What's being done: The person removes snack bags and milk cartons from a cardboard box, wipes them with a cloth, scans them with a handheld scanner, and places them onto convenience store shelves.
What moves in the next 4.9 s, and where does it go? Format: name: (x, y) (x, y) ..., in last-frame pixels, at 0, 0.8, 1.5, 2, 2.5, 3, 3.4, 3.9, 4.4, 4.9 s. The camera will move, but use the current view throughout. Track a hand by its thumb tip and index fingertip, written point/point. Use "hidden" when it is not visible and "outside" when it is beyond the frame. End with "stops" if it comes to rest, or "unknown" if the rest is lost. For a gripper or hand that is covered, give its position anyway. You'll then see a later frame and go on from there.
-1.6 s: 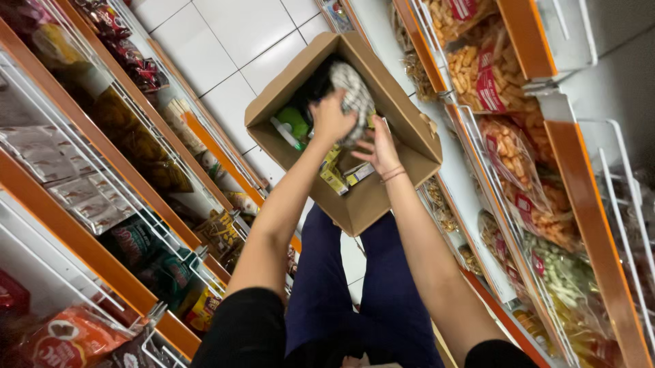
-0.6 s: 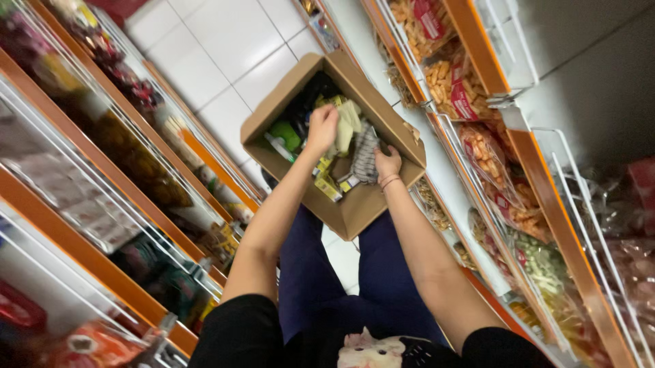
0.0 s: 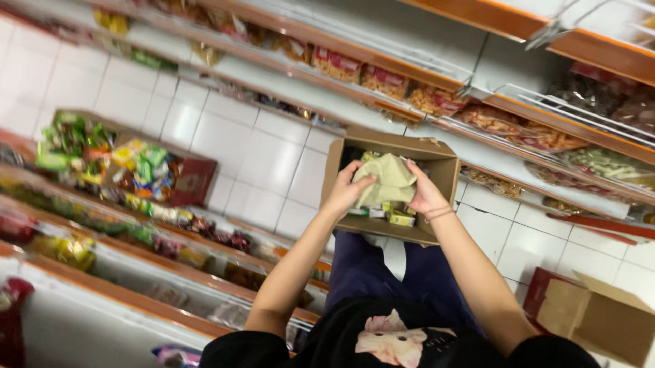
pale green cloth: (385, 181) (435, 181) (388, 147) (384, 154) (377, 168) (382, 164) (422, 183) (448, 235) (438, 170) (427, 224)
yellow Ultra Milk carton: hidden hidden hidden hidden hidden (389, 191) (415, 199) (439, 217) (482, 249) (505, 255)
left hand: (374, 177)/(372, 172) (432, 174)/(434, 157) (392, 139)/(397, 137) (383, 154)/(393, 149) (379, 169)/(388, 163) (383, 166)/(395, 153) (409, 204)/(438, 174) (404, 274)/(455, 249) (424, 181)/(452, 176) (402, 235)/(428, 238)
right hand: (407, 164)/(393, 165) (443, 179)/(453, 166) (436, 182)/(442, 179) (402, 210)/(405, 207) (386, 186)/(388, 191) (391, 188)/(396, 194) (408, 206)/(428, 195) (445, 249)/(469, 225) (506, 270)/(538, 229) (510, 265)/(517, 244)

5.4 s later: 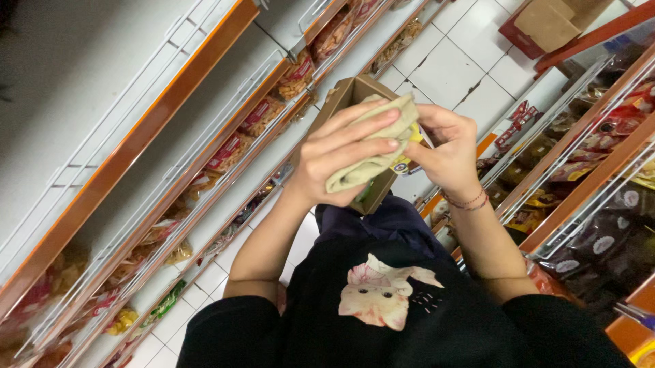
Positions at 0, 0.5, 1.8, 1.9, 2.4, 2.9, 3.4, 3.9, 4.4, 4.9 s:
white checkered cloth: (366, 124) (366, 124) (366, 124) (366, 124) (366, 124) (366, 124) (366, 124) (366, 124) (369, 124) (385, 123)
pale green cloth: (377, 143) (366, 122) (327, 124) (331, 125) (341, 137) (326, 148) (314, 139) (323, 132) stops
yellow Ultra Milk carton: (408, 146) (368, 167) (404, 144) (399, 147) (365, 137) (353, 141) (342, 144) (346, 136) (389, 144) (407, 146)
left hand: (382, 165)/(393, 139) (349, 172)/(358, 111) (336, 126)/(325, 119) (337, 130)/(329, 118) (337, 129)/(337, 117) (326, 135)/(322, 130) (315, 123)/(314, 118) (320, 116)/(319, 100) (361, 141)/(365, 124) (376, 132)/(373, 123)
right hand: (397, 143)/(400, 110) (382, 152)/(368, 125) (428, 139)/(400, 127) (422, 142)/(395, 131) (372, 131)/(353, 124) (360, 137)/(339, 126) (341, 145)/(340, 145) (346, 132)/(344, 134) (387, 141)/(385, 138) (419, 144)/(405, 134)

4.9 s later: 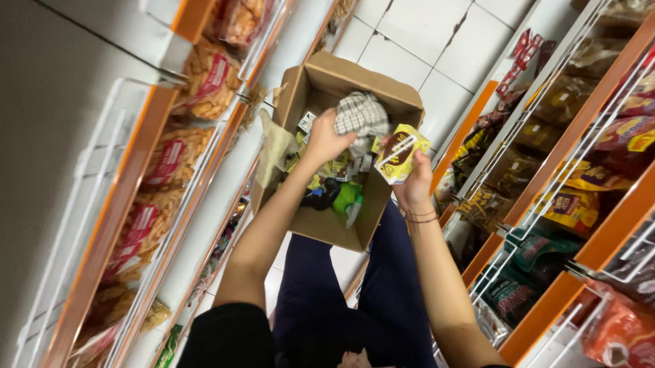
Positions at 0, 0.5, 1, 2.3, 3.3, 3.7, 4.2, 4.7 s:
white checkered cloth: (361, 117) (381, 183) outside hidden (385, 287) (371, 160) (357, 146) (350, 145)
yellow Ultra Milk carton: (401, 153) (463, 222) (497, 297) (482, 310) (560, 225) (477, 197) (418, 183) (390, 199)
left hand: (352, 133)/(344, 120) (356, 220)/(324, 143) (411, 350)/(318, 259) (450, 367)/outside (356, 237)/(358, 195) (360, 151)/(351, 115) (346, 152)/(340, 135) (324, 180)/(321, 177)
right hand: (419, 149)/(394, 136) (501, 222)/(436, 182) (600, 298)/(459, 220) (503, 297)/(409, 242) (641, 227)/(532, 150) (484, 201)/(470, 156) (416, 186)/(416, 156) (389, 199)/(387, 172)

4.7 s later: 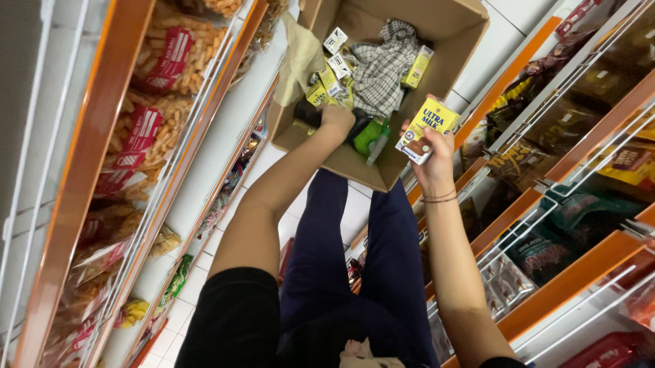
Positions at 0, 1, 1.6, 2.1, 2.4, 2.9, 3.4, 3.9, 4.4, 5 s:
yellow Ultra Milk carton: (427, 130) (458, 102) (479, 76) (467, 78) (431, 76) (293, 136) outside hidden hidden hidden
black handheld barcode scanner: (346, 121) (397, 219) (417, 165) (346, 60) (320, 59) hidden hidden hidden hidden hidden
left hand: (346, 115)/(342, 113) (390, 249)/(395, 216) (395, 203)/(387, 172) (340, 107)/(324, 80) (356, 81)/(344, 75) (286, 247)/(222, 188) outside unknown
right hand: (427, 128)/(428, 98) (479, 104)/(453, 53) (495, 77)/(478, 33) (474, 77)/(469, 45) (448, 73)/(432, 44) (315, 165)/(276, 58) outside unknown

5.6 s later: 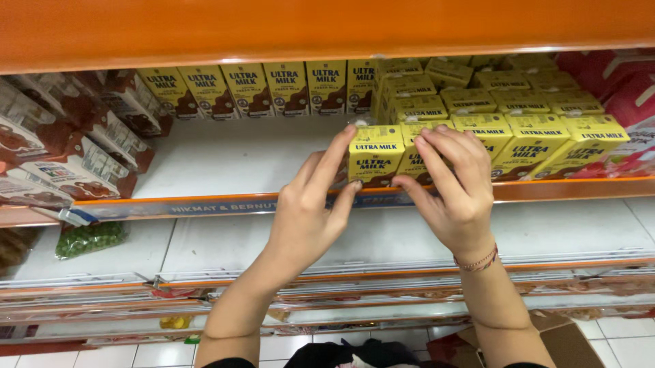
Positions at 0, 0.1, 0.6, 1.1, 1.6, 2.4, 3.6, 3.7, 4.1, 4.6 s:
yellow Ultra Milk carton: (376, 155) (376, 155) (377, 154) (375, 154) (338, 141) hidden hidden hidden hidden hidden
left hand: (355, 184)/(350, 126) (356, 185)/(349, 126) (358, 184)/(355, 132) (365, 192)/(346, 145) (517, 320)/(540, 305) outside outside outside outside/(652, 367) outside
right hand: (394, 177)/(420, 141) (393, 176)/(419, 139) (396, 176)/(400, 146) (393, 176)/(401, 147) (549, 298)/(584, 290) outside outside outside outside outside

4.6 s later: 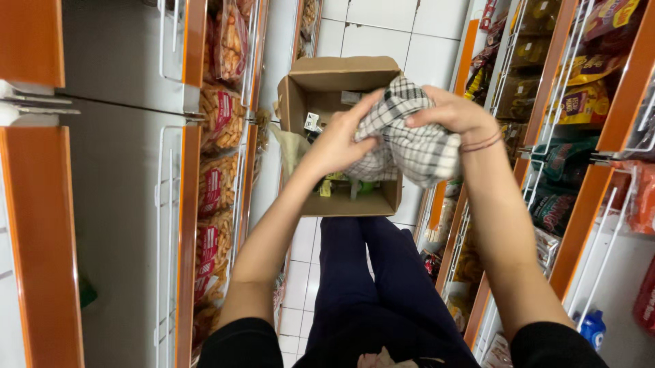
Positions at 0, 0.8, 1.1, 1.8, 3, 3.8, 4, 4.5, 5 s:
white checkered cloth: (406, 133) (360, 45) (323, 66) (332, 68) (325, 72) stops
yellow Ultra Milk carton: hidden hidden hidden hidden (362, 137) (362, 138) (331, 190) outside outside
left hand: (378, 145)/(385, 92) (338, 63)/(331, 40) (307, 60)/(291, 24) (321, 84)/(324, 57) (355, 140)/(357, 138) (361, 191)/(332, 116) (334, 254)/(296, 188) outside outside
right hand: (408, 121)/(387, 109) (371, 60)/(364, 44) (334, 60)/(348, 35) (334, 81)/(335, 65) (368, 133)/(360, 123) (368, 162)/(363, 121) (344, 217)/(332, 164) outside outside

